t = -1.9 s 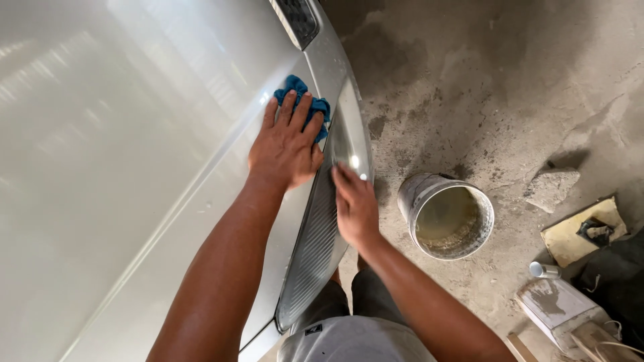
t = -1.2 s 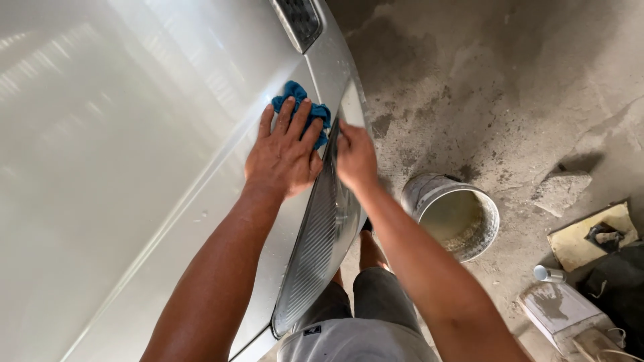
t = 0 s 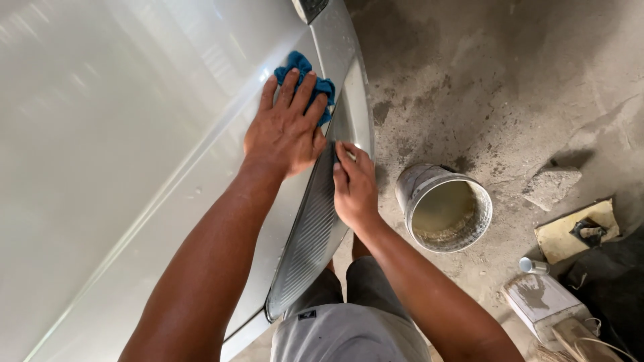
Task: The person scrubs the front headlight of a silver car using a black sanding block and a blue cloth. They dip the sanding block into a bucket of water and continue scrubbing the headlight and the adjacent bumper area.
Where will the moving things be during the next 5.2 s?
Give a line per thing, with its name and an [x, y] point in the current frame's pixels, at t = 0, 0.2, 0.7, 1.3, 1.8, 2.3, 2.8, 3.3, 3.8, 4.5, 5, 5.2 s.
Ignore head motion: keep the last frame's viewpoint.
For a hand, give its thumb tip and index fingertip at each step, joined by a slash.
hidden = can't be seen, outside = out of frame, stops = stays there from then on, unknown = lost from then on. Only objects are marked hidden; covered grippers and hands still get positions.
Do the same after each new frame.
blue cloth: [306, 82] [305, 81] [306, 81] [305, 82] [304, 79] [304, 78] [304, 78] [304, 78] [304, 77] [306, 77] [309, 79] [344, 95]
black sanding block: [336, 158] [344, 106] [346, 111] [345, 100] [346, 101] [346, 106] [347, 106] [345, 102] [344, 96] [344, 121] [338, 162] [352, 200]
left hand: [320, 131]/[321, 91] [320, 134]/[321, 94] [321, 132]/[321, 92] [319, 132]/[321, 94] [319, 132]/[321, 92] [318, 130]/[320, 92] [319, 132]/[320, 91] [318, 131]/[320, 91] [318, 132]/[320, 91] [319, 131]/[320, 89] [325, 135]/[325, 93] [354, 143]/[356, 114]
right hand: [338, 160]/[339, 138] [346, 103]/[346, 92] [349, 114]/[348, 99] [349, 97]/[346, 83] [350, 110]/[345, 87] [352, 114]/[346, 93] [350, 112]/[346, 96] [350, 107]/[344, 89] [350, 98]/[343, 84] [349, 127]/[346, 107] [341, 173]/[334, 149] [352, 209]/[353, 189]

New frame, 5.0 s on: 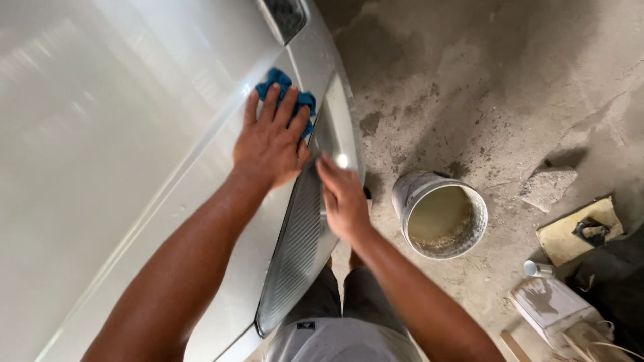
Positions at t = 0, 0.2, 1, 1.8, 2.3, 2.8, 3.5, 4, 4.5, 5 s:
blue cloth: [287, 96] [325, 109] [292, 120] stops
black sanding block: [322, 173] [339, 210] [343, 173] [344, 190] [346, 192] [346, 191] [339, 155] [341, 158] [344, 169] [341, 157]
left hand: [306, 148]/[304, 107] [337, 154]/[338, 126] [300, 171]/[304, 134] [306, 170]/[308, 131] stops
right hand: [326, 184]/[318, 161] [340, 219]/[339, 199] [342, 176]/[340, 162] [346, 193]/[345, 176] [347, 195]/[346, 179] [346, 193]/[345, 177] [340, 157]/[339, 144] [342, 161]/[342, 147] [346, 174]/[344, 162] [344, 164]/[342, 151]

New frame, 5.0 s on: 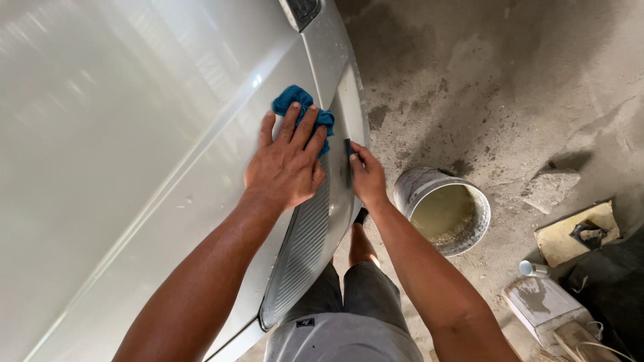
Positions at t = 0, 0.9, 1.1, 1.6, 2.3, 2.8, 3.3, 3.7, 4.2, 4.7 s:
blue cloth: [304, 113] [304, 116] [304, 112] [304, 115] [355, 162] [325, 115] [310, 177] stops
black sanding block: [349, 153] [347, 139] [344, 119] [341, 111] [410, 224] [392, 219] [350, 226] [352, 208] [354, 214] [349, 224]
left hand: [317, 167]/[320, 127] [318, 167]/[321, 127] [319, 167]/[321, 129] [319, 167]/[321, 129] [340, 217]/[351, 192] [331, 166]/[337, 134] [322, 226]/[325, 189] [322, 224]/[324, 186] stops
right hand: [352, 160]/[351, 147] [349, 144]/[347, 130] [348, 123]/[345, 110] [345, 117]/[343, 105] [417, 216]/[414, 206] [394, 211]/[391, 200] [348, 228]/[351, 213] [352, 213]/[352, 198] [351, 220]/[353, 205] [349, 230]/[352, 214]

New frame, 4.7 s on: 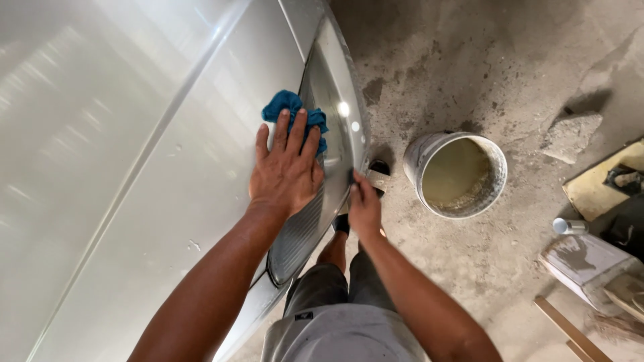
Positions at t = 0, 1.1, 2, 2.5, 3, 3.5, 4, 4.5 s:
blue cloth: [295, 117] [296, 116] [295, 113] [296, 119] [307, 103] [356, 145] [305, 151] [255, 100]
black sanding block: [353, 182] [353, 181] [343, 167] [344, 160] [345, 155] [427, 183] [356, 136] [322, 124]
left hand: [315, 163]/[314, 127] [317, 162]/[315, 125] [319, 168]/[315, 128] [319, 170]/[315, 131] [330, 149]/[326, 111] [338, 207]/[355, 180] [309, 197]/[315, 158] [278, 144]/[272, 103]
right hand: [353, 187]/[355, 172] [354, 186]/[355, 172] [344, 175]/[344, 156] [345, 170]/[344, 149] [347, 163]/[346, 145] [431, 176]/[429, 164] [354, 142]/[353, 124] [323, 127]/[320, 108]

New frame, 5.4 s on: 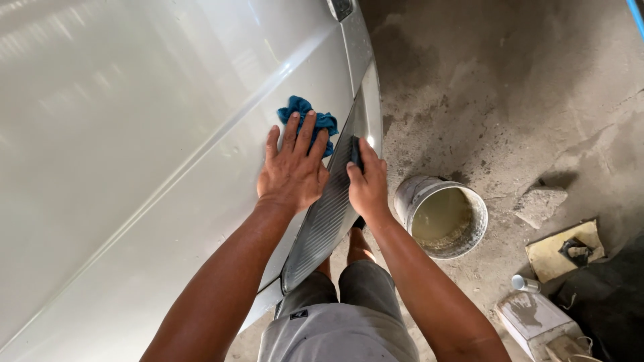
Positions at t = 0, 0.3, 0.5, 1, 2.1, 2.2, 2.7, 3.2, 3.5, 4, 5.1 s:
black sanding block: [356, 155] [354, 158] [353, 160] [352, 153] [352, 122] [348, 147] [346, 157] [340, 196] [355, 119] [354, 120] [353, 126]
right hand: [352, 165]/[364, 139] [343, 167]/[355, 147] [336, 172]/[356, 147] [340, 160]/[356, 132] [348, 127]/[358, 106] [344, 155]/[354, 130] [341, 166]/[350, 138] [333, 202]/[344, 169] [350, 121]/[362, 104] [351, 124]/[362, 104] [350, 135]/[358, 111]

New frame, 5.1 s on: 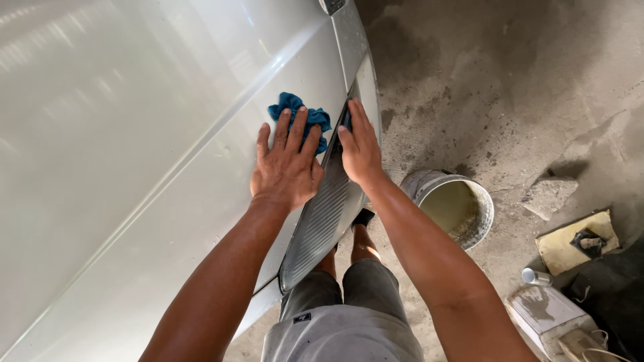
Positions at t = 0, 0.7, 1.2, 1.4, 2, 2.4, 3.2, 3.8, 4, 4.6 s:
black sanding block: [347, 121] [331, 172] [343, 150] [337, 187] [348, 185] [348, 194] [358, 116] [353, 102] [340, 163] [343, 147]
right hand: [344, 131]/[352, 105] [325, 183]/[337, 148] [338, 157]/[349, 128] [330, 198]/[342, 164] [344, 183]/[358, 155] [349, 195]/[358, 166] [355, 115]/[363, 103] [348, 101]/[357, 88] [333, 166]/[347, 138] [336, 154]/[349, 128]

